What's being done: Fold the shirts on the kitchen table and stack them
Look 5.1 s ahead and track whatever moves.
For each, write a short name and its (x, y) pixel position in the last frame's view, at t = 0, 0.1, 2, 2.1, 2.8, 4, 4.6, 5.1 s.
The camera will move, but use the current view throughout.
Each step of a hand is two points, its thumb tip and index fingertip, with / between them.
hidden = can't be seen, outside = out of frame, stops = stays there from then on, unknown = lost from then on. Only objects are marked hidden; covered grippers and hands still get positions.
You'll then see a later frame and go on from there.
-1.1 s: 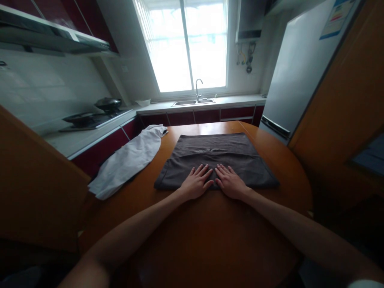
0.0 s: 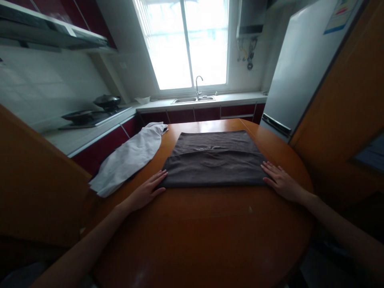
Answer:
dark gray shirt: (215, 158) (215, 158) (212, 183) (212, 182) (211, 179) (211, 177) stops
left hand: (165, 188)/(168, 173) (162, 187)/(167, 178) (143, 165)/(148, 164) (154, 165)/(156, 165) (163, 161)/(163, 162) (211, 173)/(210, 163) stops
right hand: (264, 178)/(260, 167) (268, 184)/(263, 170) (270, 150)/(267, 153) (260, 152)/(259, 152) (250, 152)/(252, 151) (216, 167)/(216, 159) stops

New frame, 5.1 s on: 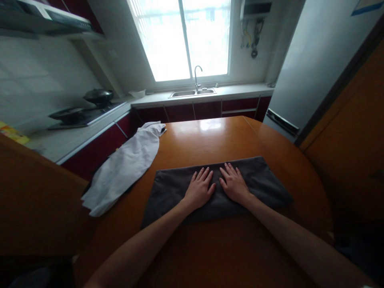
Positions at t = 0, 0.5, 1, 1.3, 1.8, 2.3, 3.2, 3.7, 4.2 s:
left hand: (215, 185)/(214, 172) (206, 182)/(212, 174) (210, 184)/(214, 180) (211, 185)/(215, 179) (212, 187)/(215, 174) (212, 186)/(215, 175) (213, 184)/(215, 173) (213, 187)/(214, 173) (210, 178)/(209, 165)
right hand: (221, 179)/(220, 168) (225, 180)/(221, 170) (226, 181)/(222, 172) (227, 179)/(224, 170) (219, 183)/(215, 170) (216, 185)/(215, 173) (260, 169)/(264, 159) (220, 173)/(220, 162) (219, 174)/(221, 163)

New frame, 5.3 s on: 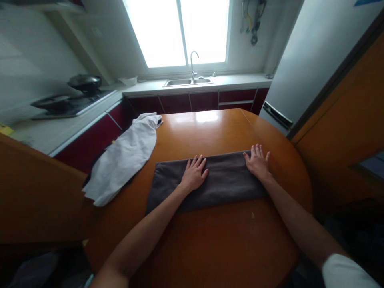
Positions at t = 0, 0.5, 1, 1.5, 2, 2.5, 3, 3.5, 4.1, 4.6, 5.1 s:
dark gray shirt: (213, 180) (213, 180) (213, 180) (213, 180) (213, 180) (212, 184) (222, 183) (235, 177) (233, 178) (234, 177) (240, 172)
left hand: (207, 170)/(206, 159) (210, 177)/(209, 166) (157, 171)/(152, 163) (160, 181)/(156, 179) (162, 178)/(157, 178) (158, 178)/(159, 175) (190, 166)/(183, 150) (215, 174)/(205, 157) (216, 175)/(212, 159) (209, 176)/(211, 164) (211, 169)/(216, 165)
right hand: (245, 153)/(253, 146) (216, 177)/(216, 165) (217, 176)/(216, 165) (216, 176)/(216, 165) (215, 175)/(216, 164) (215, 175)/(215, 164) (208, 175)/(203, 170) (216, 167)/(215, 175) (215, 170)/(214, 175) (214, 171)/(213, 174) (250, 152)/(246, 154)

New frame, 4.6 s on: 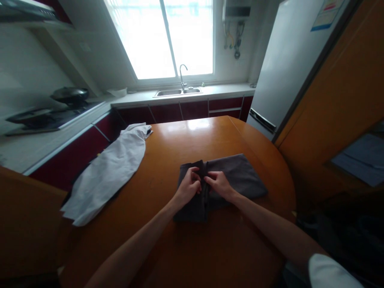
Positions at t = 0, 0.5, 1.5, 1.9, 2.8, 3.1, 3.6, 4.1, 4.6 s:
dark gray shirt: (220, 182) (226, 177) (233, 178) (228, 179) stops
left hand: (198, 184)/(200, 171) (200, 176)/(204, 171) (226, 184)/(226, 171) (226, 185)/(226, 171) (221, 173)/(222, 163) (230, 185)/(231, 174) (221, 212)/(227, 195) (209, 206)/(227, 197) (216, 168)/(213, 158)
right hand: (202, 178)/(203, 181) (235, 157)/(232, 159) (248, 162)/(248, 164) (239, 156)/(236, 149) (232, 160)/(234, 152) (232, 160)/(234, 152) stops

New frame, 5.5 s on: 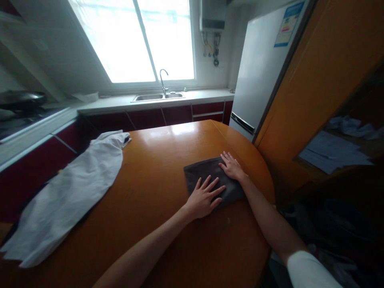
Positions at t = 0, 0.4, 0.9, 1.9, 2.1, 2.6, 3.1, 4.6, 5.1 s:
dark gray shirt: (213, 182) (213, 182) (217, 184) (228, 166) (236, 156) (241, 151) (239, 149) (240, 153) (240, 153)
left hand: (221, 200)/(226, 188) (221, 199)/(226, 187) (188, 167)/(191, 163) (179, 165)/(179, 163) (179, 165)/(180, 163) (180, 166)/(180, 163) (180, 166)/(181, 163) (114, 195)/(105, 184) (95, 209)/(92, 205)
right hand: (220, 163)/(221, 154) (227, 169)/(228, 158) (230, 157)/(232, 164) (235, 148)/(239, 148) (240, 141)/(243, 141) (244, 137)/(247, 137) (225, 155)/(228, 148) (197, 169)/(198, 164) (197, 169)/(197, 163)

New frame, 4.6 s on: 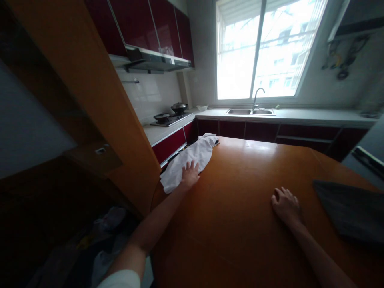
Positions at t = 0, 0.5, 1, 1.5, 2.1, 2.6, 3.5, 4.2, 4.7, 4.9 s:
white shirt: (191, 160) (191, 160) (193, 158) (225, 183) (240, 214) (233, 225) (243, 217) (243, 186) (238, 186) (239, 190)
left hand: (204, 176)/(202, 165) (193, 178)/(191, 174) (192, 169)/(191, 171) (253, 197)/(252, 200) (236, 191)/(238, 183) (235, 192)/(238, 184) outside/(271, 279) (230, 183)/(238, 178) (251, 225)/(266, 232) (237, 220)/(243, 226)
right hand: (275, 196)/(276, 190) (275, 195)/(276, 189) (274, 195)/(276, 189) (278, 192)/(275, 188) (256, 201)/(251, 193) (244, 209)/(244, 218) (282, 191)/(279, 190) (259, 221)/(254, 225) (299, 201)/(297, 203) (313, 200)/(307, 201)

